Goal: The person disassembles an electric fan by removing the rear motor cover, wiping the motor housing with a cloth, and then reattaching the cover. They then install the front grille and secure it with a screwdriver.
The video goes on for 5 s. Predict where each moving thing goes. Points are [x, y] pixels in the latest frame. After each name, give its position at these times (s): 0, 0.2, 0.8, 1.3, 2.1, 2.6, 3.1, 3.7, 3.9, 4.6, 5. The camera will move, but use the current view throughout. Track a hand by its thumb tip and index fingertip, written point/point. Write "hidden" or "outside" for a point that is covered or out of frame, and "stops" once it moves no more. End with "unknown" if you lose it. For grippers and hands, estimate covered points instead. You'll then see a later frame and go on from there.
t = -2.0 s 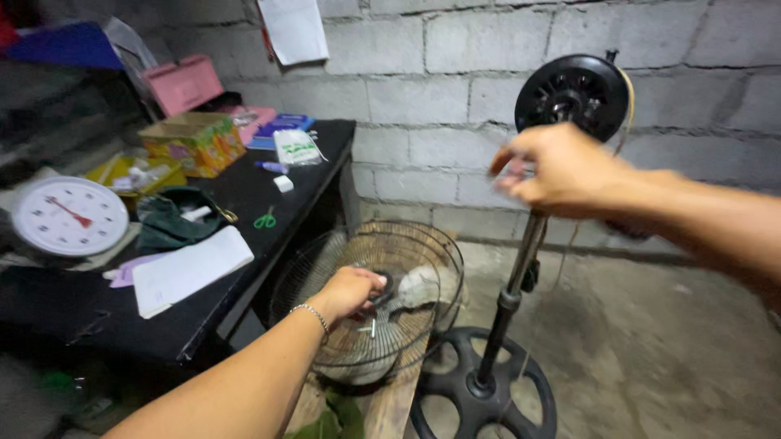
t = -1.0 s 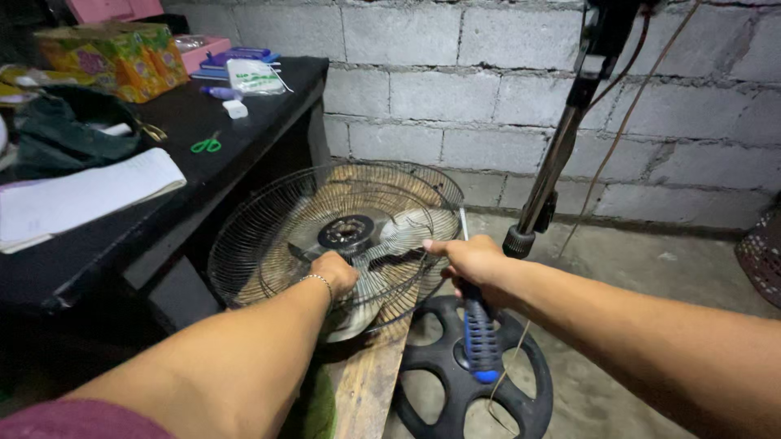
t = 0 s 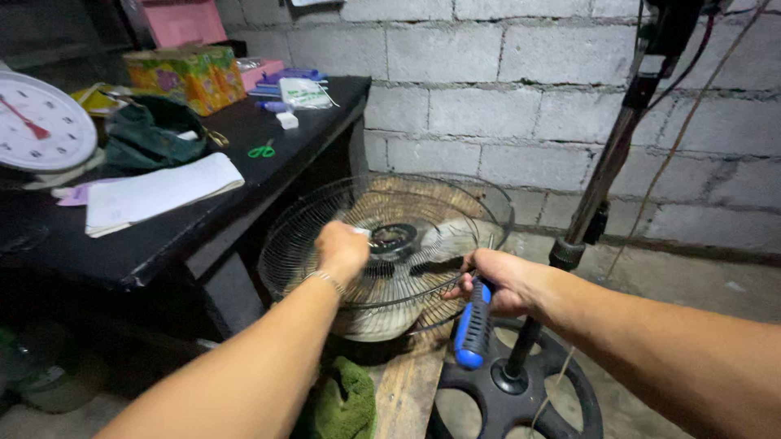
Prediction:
black wire fan grille with ring hub: [390, 238] [387, 231] [405, 197] [398, 203] [360, 16] outside outside outside outside outside outside
blue and black screwdriver: [473, 317] [463, 304] [493, 299] [499, 305] [533, 176] outside outside outside outside outside outside
small metal bracket with bolt: [362, 234] [306, 233] [301, 348] [309, 351] [178, 116] hidden hidden hidden hidden hidden hidden
left hand: [362, 230]/[353, 231] [300, 235]/[298, 233] [294, 340]/[299, 347] [301, 342]/[318, 345] [176, 111]/[209, 163] [339, 28]/[366, 87] [449, 59]/[424, 125] [482, 7]/[468, 38] outside/[567, 2] outside outside
right hand: [460, 270]/[453, 285] [462, 264]/[466, 258] [482, 243]/[482, 243] [483, 242]/[485, 245] [519, 85]/[501, 79] [757, 29]/[740, 9] outside outside outside outside outside

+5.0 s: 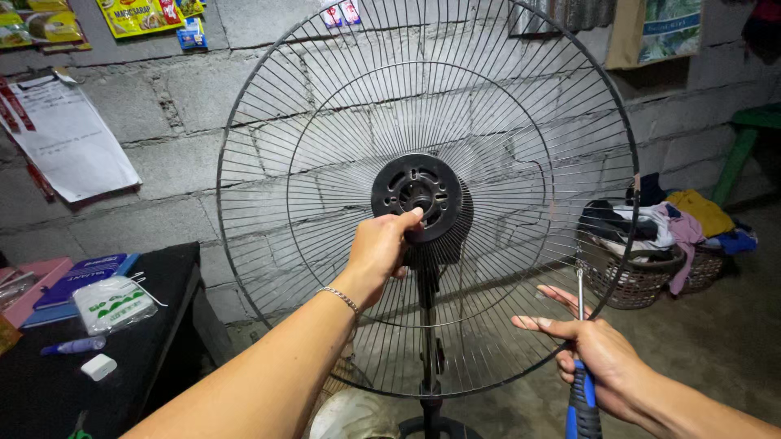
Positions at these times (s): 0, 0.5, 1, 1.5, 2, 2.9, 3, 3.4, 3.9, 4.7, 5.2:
black wire fan grille with ring hub: [417, 198] [416, 199] [411, 213] [419, 217] [421, 212] [428, 206] [427, 206] [426, 208] [423, 204] [426, 211] [426, 204]
blue and black screwdriver: [582, 384] [591, 378] [646, 316] [686, 160] [655, 117] [619, 98] [621, 101] [613, 105] [614, 109] [614, 123] [620, 121]
left hand: [417, 212]/[418, 234] [394, 194]/[399, 223] [414, 209]/[426, 227] [402, 194]/[428, 223] [393, 180]/[422, 213] [404, 198]/[422, 211] [406, 198]/[423, 211] [408, 198]/[424, 212] [407, 195]/[422, 217] [406, 200]/[423, 216] [405, 192]/[421, 217]
right hand: [542, 316]/[541, 291] [550, 314]/[544, 285] [577, 255]/[564, 233] [575, 145]/[565, 136] [553, 94]/[548, 96] [540, 50]/[548, 59] [541, 53]/[551, 64] [536, 60]/[549, 68] [543, 57]/[555, 65] [543, 69]/[553, 75] [549, 63]/[559, 69]

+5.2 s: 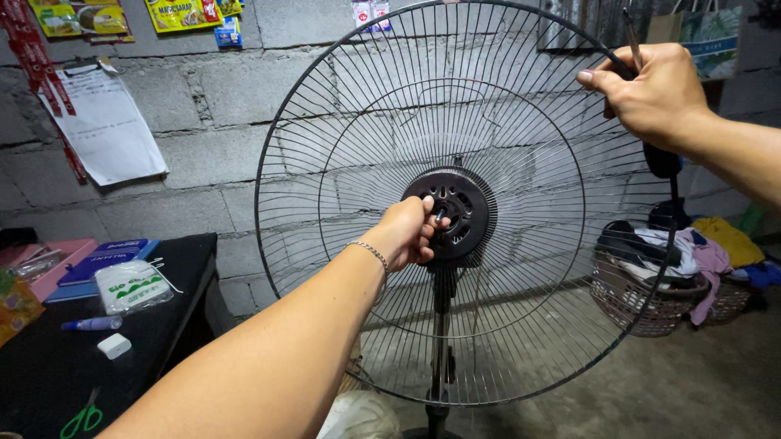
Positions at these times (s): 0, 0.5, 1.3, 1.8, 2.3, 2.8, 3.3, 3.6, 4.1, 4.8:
blue and black screwdriver: [655, 140] [641, 126] [634, 123] [640, 125] [646, 131] [662, 138] [662, 146] [655, 144] [656, 146] [657, 138]
right hand: [584, 78]/[594, 85] [564, 69]/[573, 74] [559, 65]/[567, 74] [565, 65]/[572, 71] [576, 69]/[582, 80] [598, 74]/[606, 83] [596, 84]/[604, 94] [594, 81]/[600, 88] [592, 84]/[599, 91] [584, 77]/[598, 86]

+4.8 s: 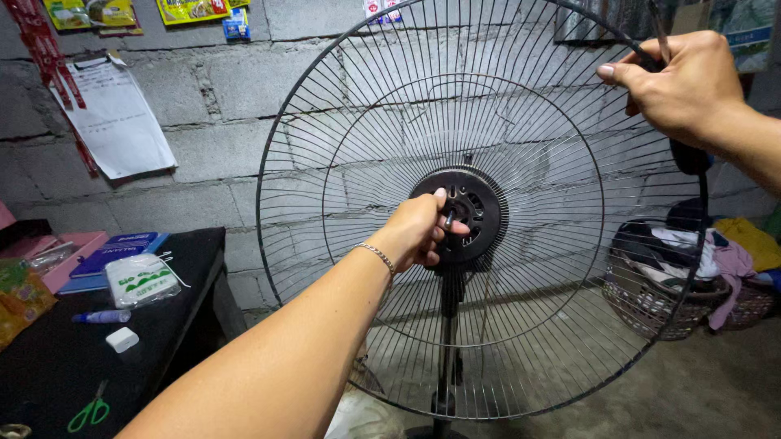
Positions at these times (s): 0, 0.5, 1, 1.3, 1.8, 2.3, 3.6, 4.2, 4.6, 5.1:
blue and black screwdriver: [685, 137] [687, 146] [685, 107] [685, 105] [682, 105] [687, 103] [706, 150] [588, 235] [535, 237] [542, 259]
left hand: [441, 193]/[445, 224] [444, 195]/[450, 226] [447, 208]/[459, 227] [437, 217]/[458, 229] [402, 231]/[418, 239] [427, 224]/[441, 238] [454, 205]/[472, 210] [453, 208]/[468, 213] [453, 211]/[457, 221] [456, 215]/[460, 222]
right hand: [607, 71]/[622, 81] [612, 80]/[625, 90] [614, 71]/[626, 77] [617, 70]/[631, 76] [619, 72]/[630, 76] [619, 71]/[629, 76] [622, 86]/[637, 92] [498, 174]/[491, 178] [460, 202]/[482, 206] [465, 200]/[484, 205]

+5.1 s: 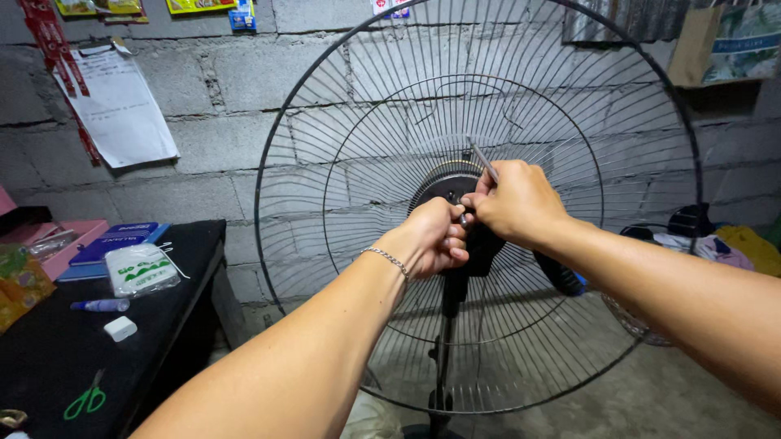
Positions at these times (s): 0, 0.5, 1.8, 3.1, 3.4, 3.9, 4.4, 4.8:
black wire fan grille with ring hub: [464, 215] [460, 216] [463, 215] [465, 218] [461, 212] [440, 213] stops
blue and black screwdriver: [545, 259] [546, 259] [515, 293] [634, 48] [571, 193] [509, 340] [521, 428] outside
small metal bracket with bolt: hidden hidden hidden [417, 236] [410, 251] [393, 298] [384, 391] outside
left hand: [460, 213]/[463, 220] [454, 213]/[470, 230] [436, 192]/[464, 227] [418, 192]/[457, 221] [414, 199]/[450, 229] [373, 234]/[404, 259] [382, 324]/[397, 349] outside
right hand: [469, 198]/[489, 203] [466, 201]/[486, 202] [457, 212]/[460, 231] outside/[480, 34] [486, 16]/[468, 53] [387, 277]/[390, 274] [401, 379]/[410, 379] outside

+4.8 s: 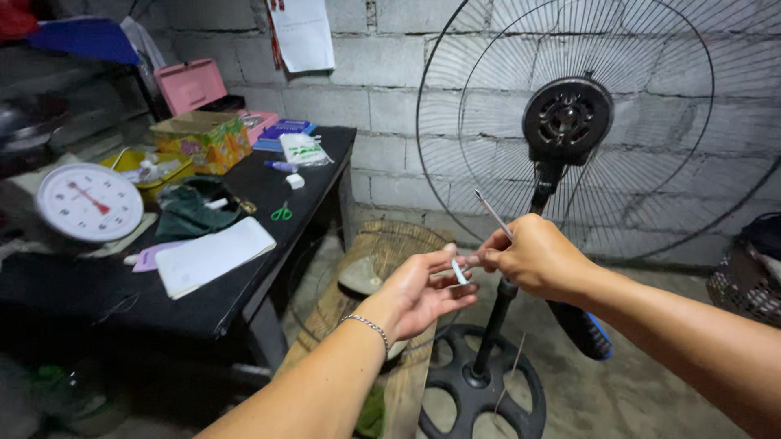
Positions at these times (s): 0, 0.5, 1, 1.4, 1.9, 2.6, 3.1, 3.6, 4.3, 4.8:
blue and black screwdriver: [565, 311] [557, 390] [555, 436] outside outside outside outside outside outside outside
small metal bracket with bolt: [460, 271] [481, 369] outside outside outside outside outside stops
green cloth: [372, 412] [372, 412] [372, 412] [372, 420] outside outside [288, 424] outside stops
left hand: [447, 250]/[461, 263] [355, 368]/[366, 369] [381, 425]/[385, 408] [379, 417]/[377, 388] outside/[383, 437] [312, 437]/[267, 421] [292, 413]/[283, 412] outside outside [334, 415]/[331, 410]
right hand: [483, 258]/[488, 262] [481, 327]/[478, 325] [479, 381]/[479, 377] [460, 396]/[454, 393] [440, 399]/[438, 395] [417, 403]/[414, 399] [403, 434]/[404, 430] outside outside/[398, 436] outside

